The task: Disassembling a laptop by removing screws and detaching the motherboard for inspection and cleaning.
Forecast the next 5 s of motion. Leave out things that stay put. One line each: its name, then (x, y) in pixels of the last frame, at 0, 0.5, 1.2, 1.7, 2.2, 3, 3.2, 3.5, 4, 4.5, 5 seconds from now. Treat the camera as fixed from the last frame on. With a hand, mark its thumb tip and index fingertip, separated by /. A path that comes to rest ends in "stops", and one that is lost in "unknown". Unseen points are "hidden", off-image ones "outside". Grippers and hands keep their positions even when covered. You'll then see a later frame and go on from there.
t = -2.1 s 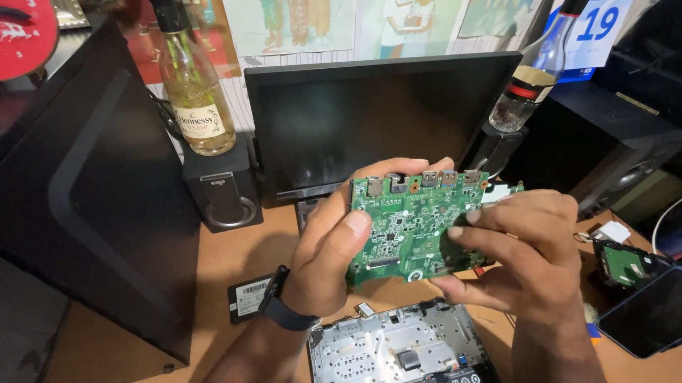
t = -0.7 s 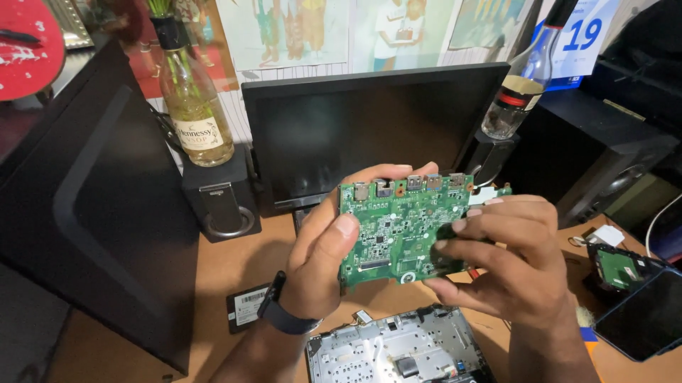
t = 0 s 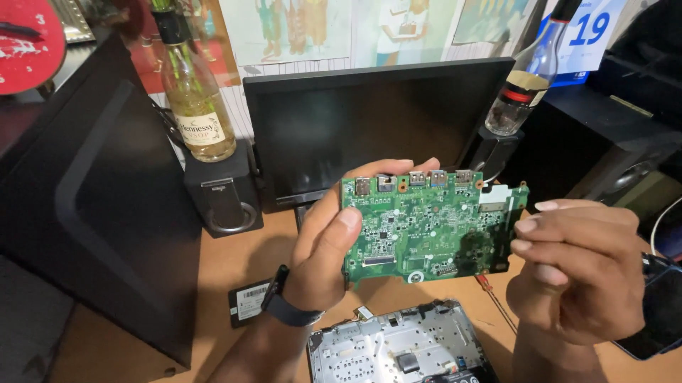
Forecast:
right hand: (551, 269)/(523, 250) (437, 277)/(448, 238) (422, 286)/(451, 241) (421, 288)/(450, 244) (424, 289)/(453, 244) (425, 293)/(453, 244) (425, 294)/(454, 248) (427, 294)/(453, 241) (424, 292)/(456, 236) (423, 291)/(452, 244) (426, 292)/(454, 246)

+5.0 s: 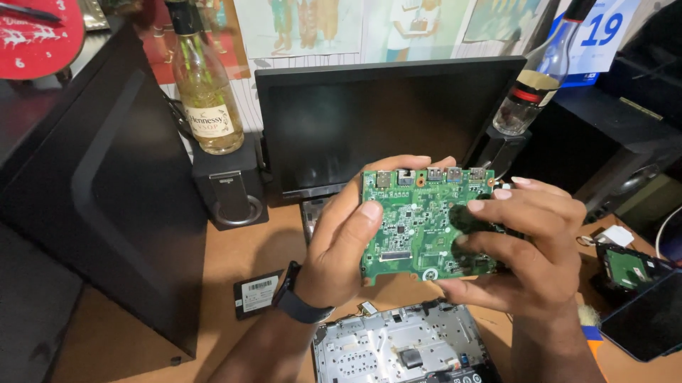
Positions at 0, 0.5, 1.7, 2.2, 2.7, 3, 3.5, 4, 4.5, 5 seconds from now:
green laptop motherboard: (443, 224) (441, 213) (444, 225) (446, 228) (444, 227) (442, 229) (440, 228) (431, 222) (490, 195) (486, 207)
left hand: (380, 206)/(422, 165) (368, 182)/(407, 159) (444, 237)/(435, 204) (421, 208)/(439, 207) (413, 198)/(431, 202) (411, 197)/(430, 204) (405, 194)/(422, 197) (376, 183)/(395, 171) (423, 214)/(417, 209) (419, 216)/(430, 190)
right hand: (436, 288)/(465, 243) (445, 272)/(470, 223) (502, 223)/(509, 217) (508, 218)/(493, 207) (533, 213)/(509, 205) (521, 210)/(503, 209) (508, 208)/(498, 206) (487, 217)/(481, 210) (555, 191)/(546, 174) (528, 230)/(549, 184)

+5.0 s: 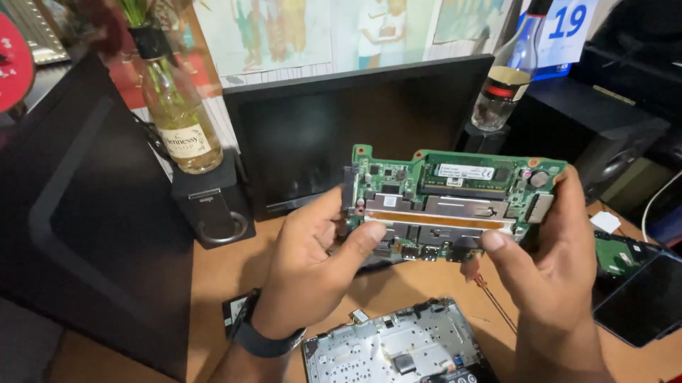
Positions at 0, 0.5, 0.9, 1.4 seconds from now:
left hand: (381, 221)/(393, 194) (385, 224)/(394, 196) (374, 223)/(391, 198) (365, 224)/(363, 234)
right hand: (492, 227)/(511, 178) (498, 232)/(517, 184) (498, 248)/(514, 182) (483, 241)/(500, 182)

